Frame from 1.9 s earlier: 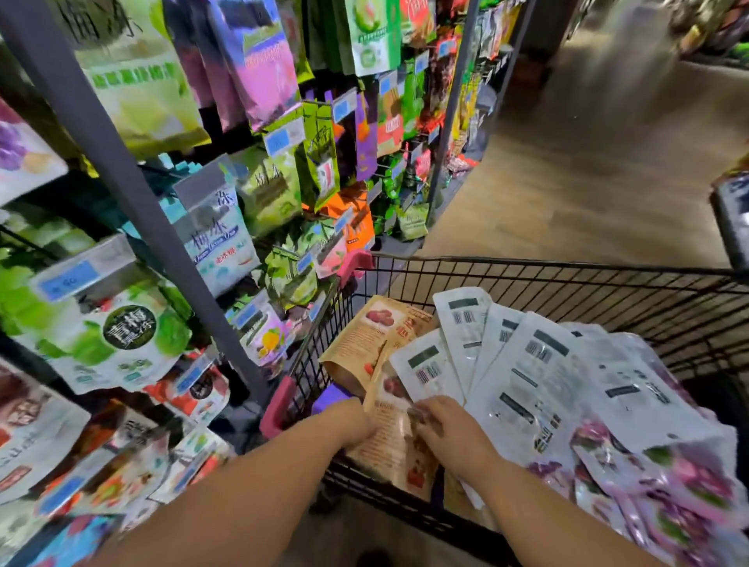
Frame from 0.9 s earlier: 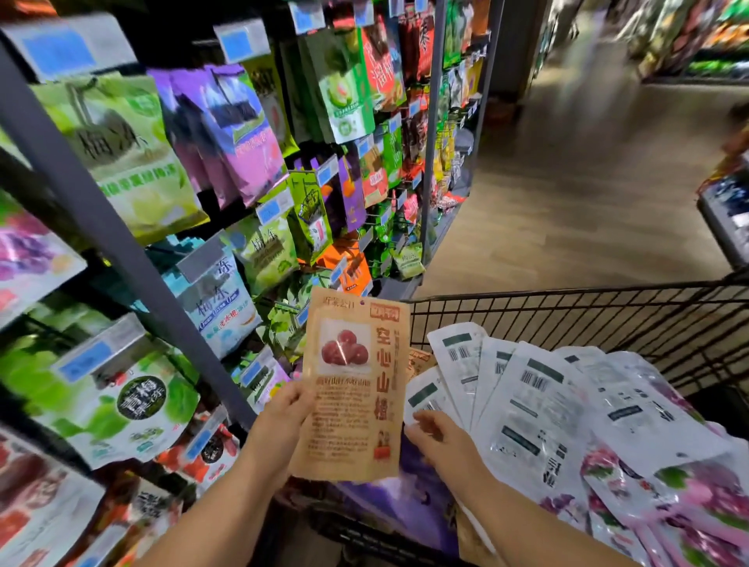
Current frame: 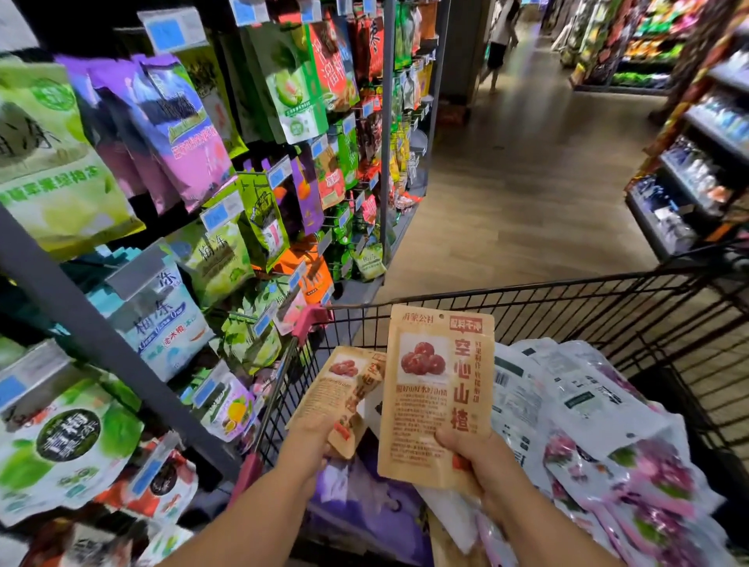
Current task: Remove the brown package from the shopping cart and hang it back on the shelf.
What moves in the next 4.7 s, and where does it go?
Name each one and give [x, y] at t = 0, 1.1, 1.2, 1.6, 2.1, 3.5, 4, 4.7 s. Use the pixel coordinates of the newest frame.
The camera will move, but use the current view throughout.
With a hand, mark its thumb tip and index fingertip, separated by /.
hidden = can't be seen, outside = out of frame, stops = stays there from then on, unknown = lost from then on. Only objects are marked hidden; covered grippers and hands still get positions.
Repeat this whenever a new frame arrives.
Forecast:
brown hawthorn snack pouch: [437, 395] [384, 382] [373, 371] [343, 341] [254, 342] hidden hidden hidden
brown hawthorn snack pouch: [336, 397] [303, 373] [297, 364] [276, 340] [202, 350] hidden hidden hidden
left hand: [333, 418]/[337, 420] [289, 413]/[283, 424] [284, 408]/[278, 421] [273, 402]/[248, 385] [204, 440]/[225, 390] unknown
right hand: [429, 445]/[428, 423] [382, 423]/[380, 405] [376, 418]/[371, 400] [350, 397]/[345, 372] [296, 400]/[281, 366] unknown

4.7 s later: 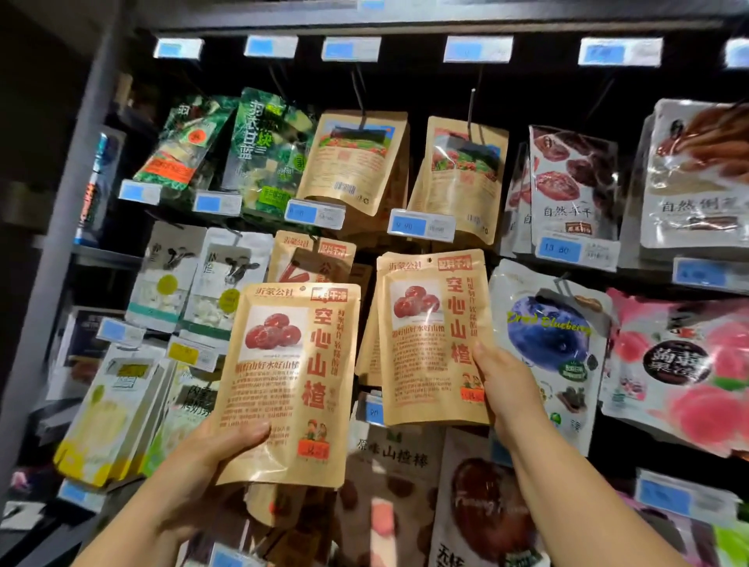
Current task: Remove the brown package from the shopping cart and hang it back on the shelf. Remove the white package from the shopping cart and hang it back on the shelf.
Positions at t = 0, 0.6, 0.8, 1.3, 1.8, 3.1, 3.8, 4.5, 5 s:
brown hawthorn snack pouch: [434, 338] [421, 322] [423, 322] [425, 325] hidden hidden hidden hidden hidden
brown hawthorn snack pouch: [288, 383] [300, 369] [307, 364] [331, 337] [400, 320] [413, 319] [409, 322] [408, 319] hidden
left hand: [271, 467]/[290, 409] [289, 428]/[296, 386] [305, 413]/[302, 383] [325, 384]/[328, 360] [389, 349]/[390, 335] [403, 331]/[411, 329] [407, 329]/[378, 324] [414, 357]/[396, 330] outside
right hand: [474, 341]/[459, 350] [455, 324]/[442, 333] [455, 324]/[443, 333] [450, 325]/[440, 335] [422, 317]/[447, 283] [432, 307]/[452, 282] [416, 324]/[434, 302] [446, 349]/[450, 320] outside

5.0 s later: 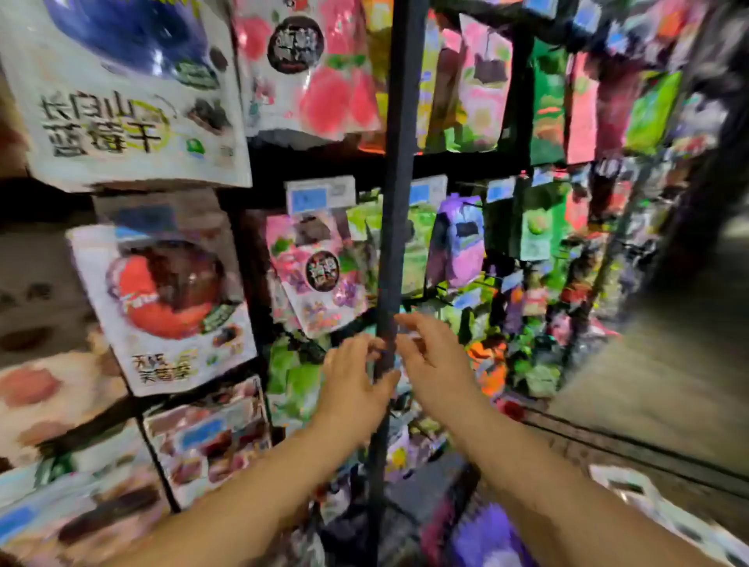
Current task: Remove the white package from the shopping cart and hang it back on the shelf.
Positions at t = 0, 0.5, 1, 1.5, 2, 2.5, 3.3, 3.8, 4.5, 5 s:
white cow-print candy pouch: hidden outside outside outside outside outside [632, 517] [609, 515] [582, 520] [584, 522]
white cow-print candy pouch: hidden [693, 553] [693, 553] [693, 553] [693, 553] [693, 553] [693, 553] [693, 553] [693, 553] outside
left hand: [395, 365]/[383, 350] outside outside outside outside outside [542, 501]/[569, 522] [525, 516]/[518, 485] [553, 558]/[546, 552] [550, 557]/[544, 549]
right hand: [399, 336]/[392, 318] outside outside outside outside outside [694, 507]/[636, 504] [623, 544]/[623, 481] outside outside

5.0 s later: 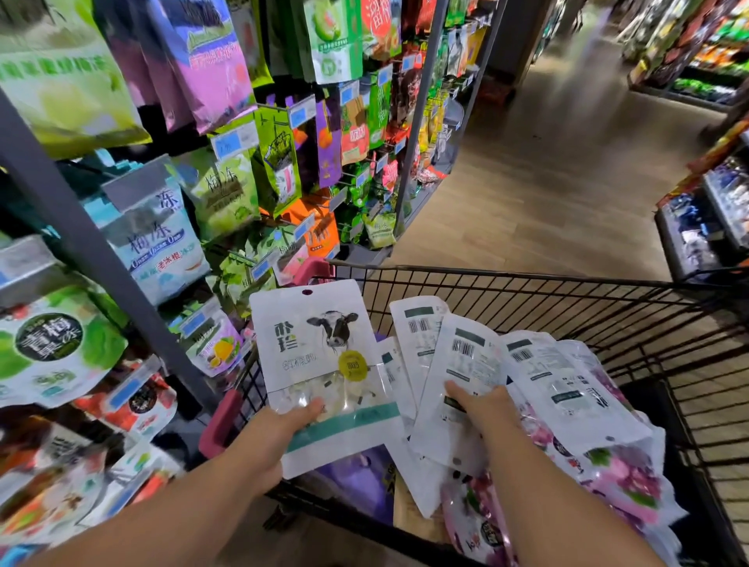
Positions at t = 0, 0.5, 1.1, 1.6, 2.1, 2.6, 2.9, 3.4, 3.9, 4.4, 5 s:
white cow-print candy pouch: [325, 374] [328, 379] [332, 386] [322, 379] [313, 396] [312, 415] [319, 424] [323, 430] [295, 410] outside hidden
white cow-print candy pouch: [460, 389] [447, 367] [472, 351] [474, 339] [322, 413] hidden [259, 469] hidden hidden hidden hidden
left hand: [324, 404]/[325, 395] [323, 409]/[325, 399] [327, 407]/[331, 402] [314, 384]/[275, 331] [298, 343]/[323, 386] [316, 352]/[324, 363] [331, 384]/[326, 389] [328, 388]/[332, 374] [285, 367]/[284, 368] [72, 388]/[97, 383] unknown
right hand: [441, 381]/[487, 390] [460, 364]/[461, 372] [481, 345]/[485, 347] [483, 317]/[480, 312] [407, 348]/[400, 349] [352, 417]/[342, 401] [352, 426]/[346, 404] [354, 407]/[364, 379] [389, 327]/[385, 322] [270, 209]/[268, 192] unknown

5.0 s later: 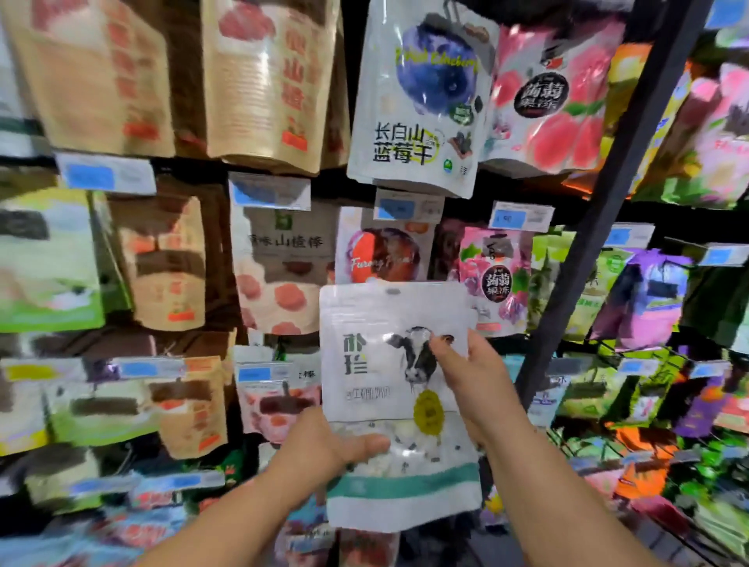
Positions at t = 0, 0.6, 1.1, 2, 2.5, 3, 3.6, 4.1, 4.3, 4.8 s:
white cow-print candy pouch: [400, 509] [168, 478] outside outside outside outside outside outside outside outside
white cow-print candy pouch: [398, 397] [151, 362] [61, 357] outside outside outside outside outside outside outside
left hand: [387, 439]/[373, 417] [130, 412]/[110, 388] outside outside outside outside outside outside outside outside
right hand: [429, 339]/[428, 324] [153, 405]/[173, 369] [98, 336]/[104, 339] outside outside outside outside outside outside outside

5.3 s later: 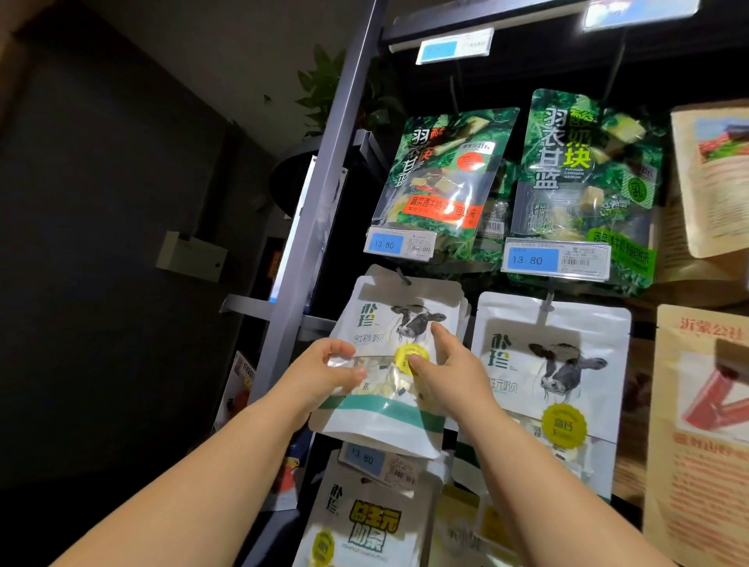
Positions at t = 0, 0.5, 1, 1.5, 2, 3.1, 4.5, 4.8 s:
left hand: [366, 370]/[357, 350] [370, 361]/[358, 342] [379, 370]/[361, 353] [439, 403]/[433, 390] outside unknown
right hand: [413, 350]/[433, 313] [389, 368]/[438, 322] [394, 373]/[432, 334] [463, 403]/[454, 396] outside unknown

